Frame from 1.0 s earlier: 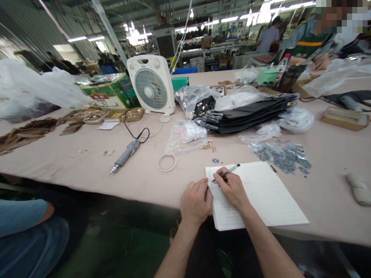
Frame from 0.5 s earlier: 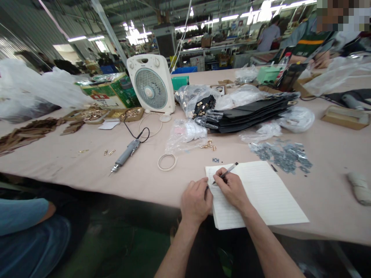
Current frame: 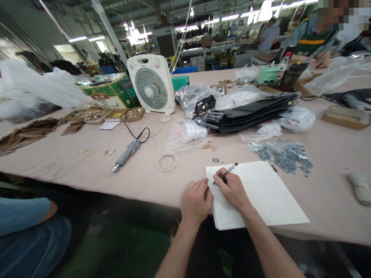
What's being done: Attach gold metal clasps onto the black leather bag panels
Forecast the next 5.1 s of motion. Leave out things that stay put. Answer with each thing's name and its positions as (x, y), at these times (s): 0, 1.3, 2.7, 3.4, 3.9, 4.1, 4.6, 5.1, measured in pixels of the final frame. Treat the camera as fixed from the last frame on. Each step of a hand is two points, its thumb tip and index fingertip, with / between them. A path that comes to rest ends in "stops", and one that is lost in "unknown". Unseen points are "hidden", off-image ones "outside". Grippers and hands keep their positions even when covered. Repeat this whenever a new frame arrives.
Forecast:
black and clear pen: (225, 173) (229, 186) (229, 184) (230, 184) stops
right hand: (215, 176)/(218, 182) (216, 186)/(218, 192) (216, 184)/(217, 190) (216, 184)/(216, 188) (215, 183)/(216, 186) (217, 181)/(217, 184) (217, 181)/(216, 178) (220, 180)/(218, 179)

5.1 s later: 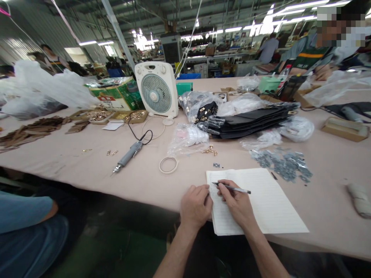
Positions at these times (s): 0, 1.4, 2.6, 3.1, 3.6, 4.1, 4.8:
black and clear pen: (232, 188) (278, 227) outside outside outside (269, 200) (258, 200)
small black pen cap: (206, 200) (192, 196) (255, 253) (261, 257) (236, 237) hidden hidden
left hand: (207, 197)/(211, 196) (202, 192)/(204, 187) (248, 235)/(253, 241) (253, 238)/(259, 248) (230, 219)/(239, 230) (247, 225)/(248, 226) (243, 224)/(247, 225)
right hand: (220, 185)/(218, 183) (258, 214)/(252, 208) outside/(270, 271) unknown

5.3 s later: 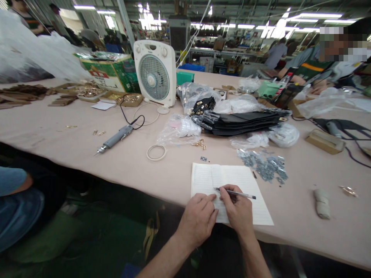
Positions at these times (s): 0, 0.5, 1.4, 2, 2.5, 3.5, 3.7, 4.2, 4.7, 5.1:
black and clear pen: (236, 193) (232, 194) (235, 180) stops
right hand: (222, 189)/(222, 191) (219, 190)/(219, 192) (221, 177)/(221, 180) (221, 178)/(221, 181) (221, 178)/(221, 180) (221, 179)/(221, 183) (221, 179)/(222, 184) (221, 179)/(222, 185) stops

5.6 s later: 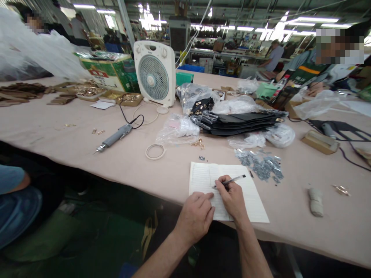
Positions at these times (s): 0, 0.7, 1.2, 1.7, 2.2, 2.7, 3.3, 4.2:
right hand: (217, 181)/(219, 187) (215, 181)/(217, 187) (217, 180)/(218, 186) (214, 181)/(215, 185) (217, 180)/(218, 185) (216, 180)/(217, 185) (216, 179)/(217, 184) (217, 177)/(217, 180)

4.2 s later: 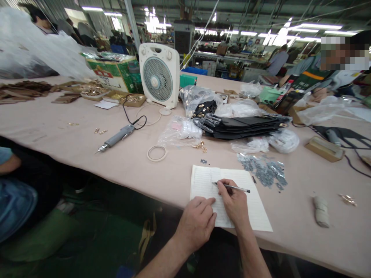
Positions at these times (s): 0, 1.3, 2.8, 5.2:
black and clear pen: (232, 187) (230, 188) (243, 191) hidden
left hand: (215, 215)/(214, 218) (215, 215)/(214, 218) (215, 216)/(215, 220) (231, 257)/(232, 257)
right hand: (220, 182)/(219, 185) (217, 186)/(219, 193) (228, 184)/(229, 188) unknown

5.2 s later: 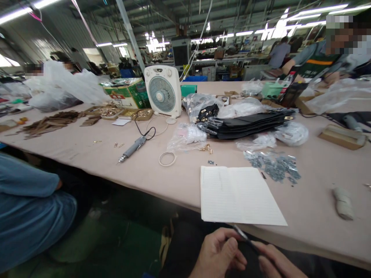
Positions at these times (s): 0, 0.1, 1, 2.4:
black and clear pen: hidden (275, 229) (252, 197) (224, 168)
open white lined notebook: (239, 195) (239, 195) (224, 205) (203, 202)
small black pen cap: hidden (259, 211) (240, 182) (219, 156)
left hand: (235, 239)/(240, 243) (232, 239)/(235, 242) (219, 225)/(217, 217) (214, 218)/(209, 212)

